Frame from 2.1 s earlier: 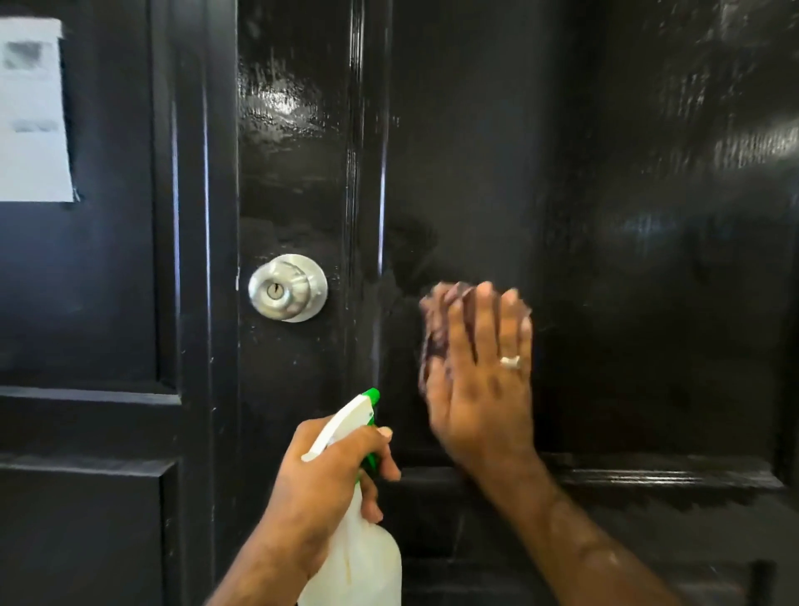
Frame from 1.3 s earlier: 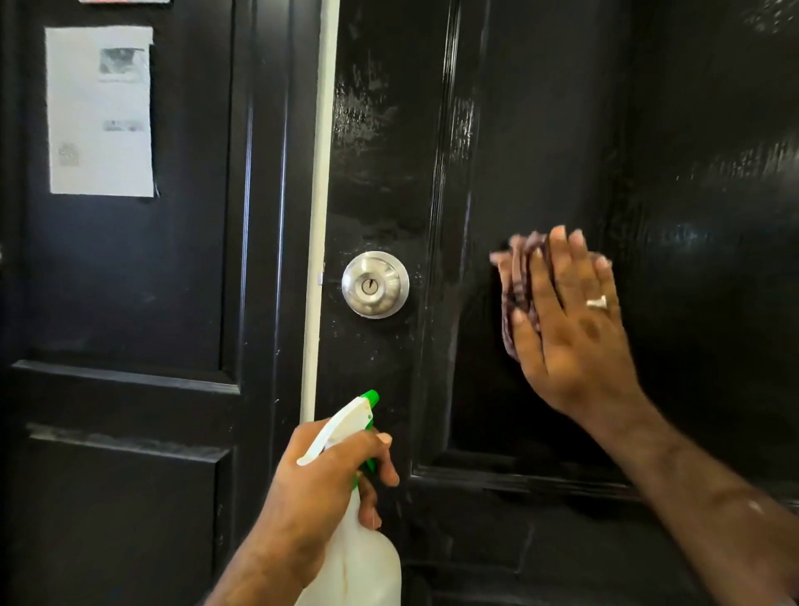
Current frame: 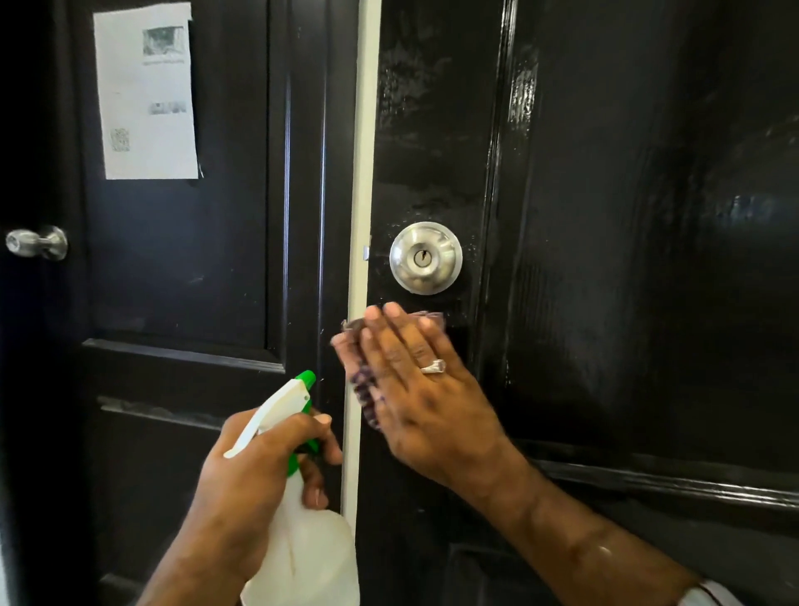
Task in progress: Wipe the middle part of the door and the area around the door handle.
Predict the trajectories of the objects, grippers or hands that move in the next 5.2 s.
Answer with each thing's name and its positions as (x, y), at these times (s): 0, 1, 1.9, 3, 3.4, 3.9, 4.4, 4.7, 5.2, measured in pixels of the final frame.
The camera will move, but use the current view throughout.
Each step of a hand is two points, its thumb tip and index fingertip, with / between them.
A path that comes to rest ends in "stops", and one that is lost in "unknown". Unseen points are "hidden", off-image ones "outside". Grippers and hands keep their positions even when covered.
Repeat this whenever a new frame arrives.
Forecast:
white spray bottle with green nozzle: (295, 506) (330, 570) (388, 549) (376, 590) outside outside outside outside (460, 588)
purple checkered cloth: (368, 356) (500, 469) (483, 312) (490, 483) (533, 504) (486, 525) (509, 492) (466, 488) (497, 468)
left hand: (326, 420)/(310, 402) (365, 463)/(348, 449) (419, 443)/(394, 418) (412, 484)/(390, 456) (455, 524)/(430, 498) (433, 520)/(407, 494) (469, 516)/(460, 507) (464, 512)/(463, 495) (486, 494)/(488, 499)
right hand: (386, 385)/(382, 319) (509, 500)/(515, 443) (482, 349)/(505, 289) (508, 506)/(503, 459) (551, 504)/(556, 470) (513, 491)/(517, 460) (533, 485)/(540, 464) (496, 482)/(503, 458) (507, 463)/(512, 453)

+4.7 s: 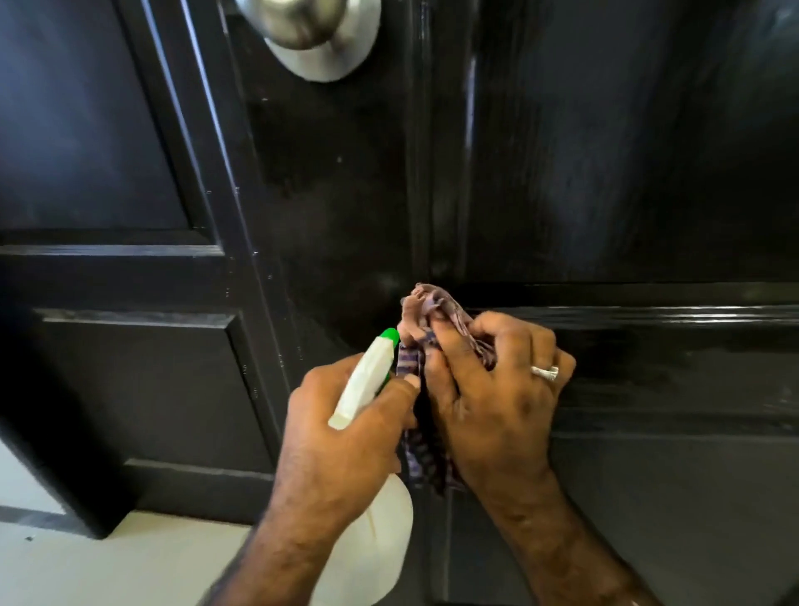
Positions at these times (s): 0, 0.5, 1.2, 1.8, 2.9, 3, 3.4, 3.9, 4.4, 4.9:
white spray bottle with green nozzle: (368, 494) (408, 456) (435, 484) (502, 465) (565, 444) (570, 442) (740, 457) outside outside outside
purple checkered cloth: (424, 350) (461, 324) (602, 342) (655, 380) (723, 339) outside outside outside outside outside
left hand: (416, 376)/(413, 358) (442, 353)/(440, 359) (487, 380)/(463, 375) (544, 369)/(548, 387) unknown
right hand: (459, 339)/(468, 312) (472, 317)/(479, 306) (620, 343)/(642, 312) (734, 331)/(741, 313) (734, 335)/(736, 315) outside outside outside outside outside

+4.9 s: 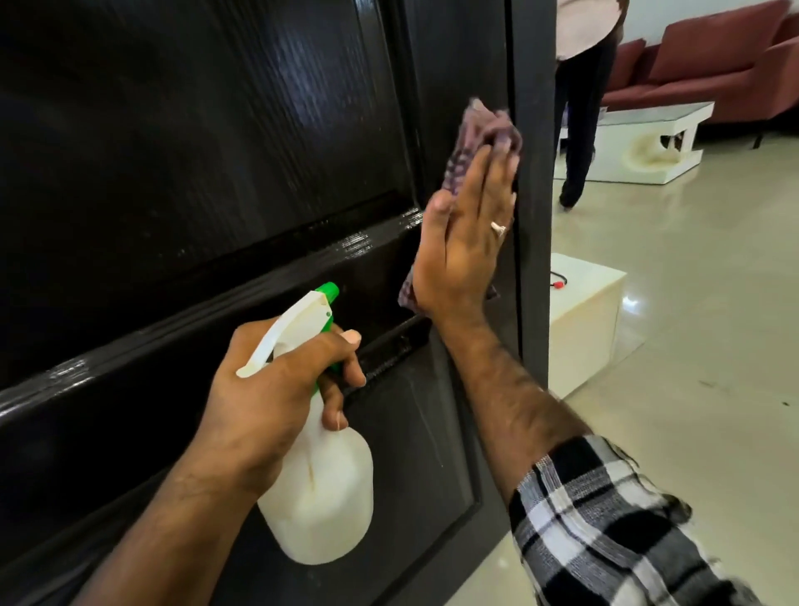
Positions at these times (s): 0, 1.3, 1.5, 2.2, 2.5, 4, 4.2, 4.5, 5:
white spray bottle with green nozzle: (313, 437) (347, 498) (335, 513) outside outside outside outside outside outside
purple checkered cloth: (468, 169) (494, 336) (457, 369) (325, 388) (408, 345) (275, 442) (149, 514) (203, 500) (89, 603)
left hand: (350, 339)/(353, 360) (380, 412)/(381, 435) (367, 424)/(368, 446) (251, 500)/(247, 534) (177, 528)/(183, 550) outside outside outside outside
right hand: (450, 195)/(490, 158) (488, 343)/(519, 330) (462, 350)/(485, 329) (299, 438)/(344, 381) (414, 335)/(462, 321) (288, 419)/(348, 389) (175, 504)/(252, 457) (202, 498)/(265, 443) (94, 599)/(97, 529)

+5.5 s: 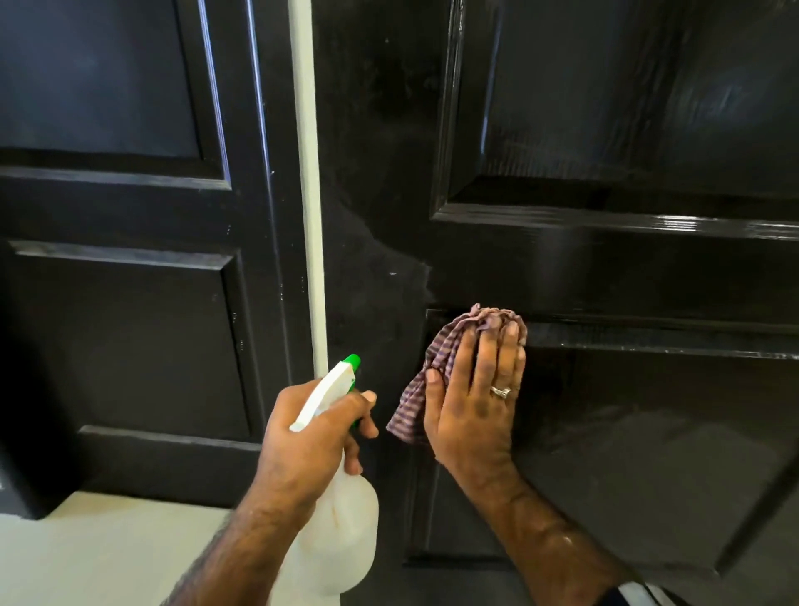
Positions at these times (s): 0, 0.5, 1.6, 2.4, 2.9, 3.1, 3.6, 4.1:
white spray bottle with green nozzle: (336, 485) (305, 457) (281, 553) (293, 577) (317, 578) (320, 569) (347, 549) (440, 508)
purple checkered cloth: (447, 356) (349, 264) (377, 213) (354, 472) (413, 425) (418, 395) (420, 391) (631, 385)
left hand: (363, 394)/(342, 381) (325, 360)/(297, 352) (321, 465)/(296, 445) (321, 502)/(298, 481) (346, 500)/(324, 485) (350, 499)/(326, 484) (378, 483)/(352, 463) (471, 445)/(465, 444)
right hand: (433, 369)/(472, 328) (344, 279)/(371, 215) (356, 228)/(407, 168) (377, 483)/(349, 448) (409, 438)/(432, 389) (412, 399)/(441, 352) (406, 392)/(442, 343) (653, 379)/(664, 347)

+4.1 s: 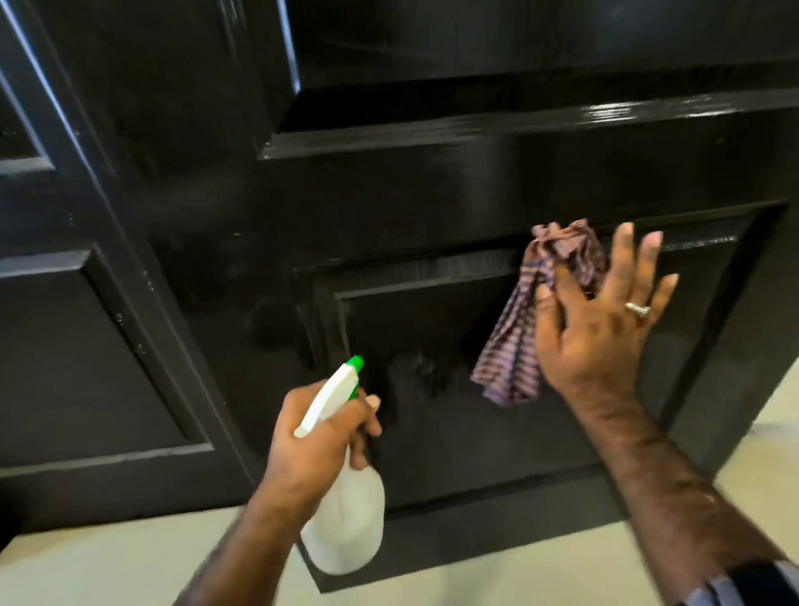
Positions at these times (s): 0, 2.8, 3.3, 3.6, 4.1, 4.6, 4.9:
white spray bottle with green nozzle: (342, 477) (615, 481) (590, 504) (585, 484) (573, 494) (574, 487) (568, 494)
purple checkered cloth: (531, 306) hidden hidden (657, 413) (640, 434) (687, 366) (648, 457)
left hand: (369, 405)/(365, 404) (645, 456)/(640, 465) (618, 488)/(612, 491) (615, 467)/(610, 475) (607, 465)/(596, 469) (609, 455)/(599, 467) (598, 449)/(584, 448)

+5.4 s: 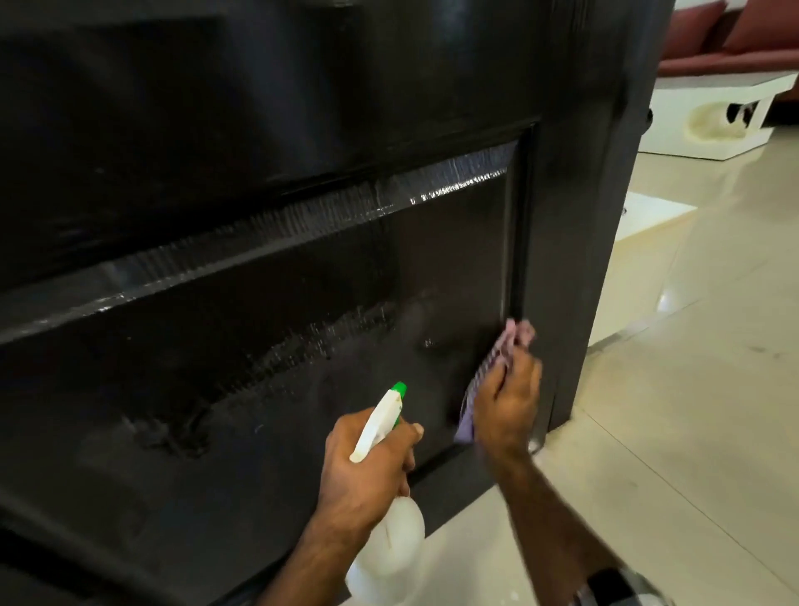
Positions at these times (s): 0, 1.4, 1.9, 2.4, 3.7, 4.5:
white spray bottle with green nozzle: (385, 502) (193, 567) (150, 558) (73, 569) outside outside
purple checkered cloth: (491, 369) (329, 516) (354, 403) (197, 262) (48, 351) outside
left hand: (413, 426)/(396, 423) (227, 454)/(227, 466) (176, 455)/(176, 462) (99, 456)/(100, 450) outside/(56, 595) outside
right hand: (503, 362)/(513, 342) (396, 404)/(407, 392) (358, 436)/(380, 421) (195, 302)/(208, 284) (61, 353)/(38, 313) (62, 540)/outside

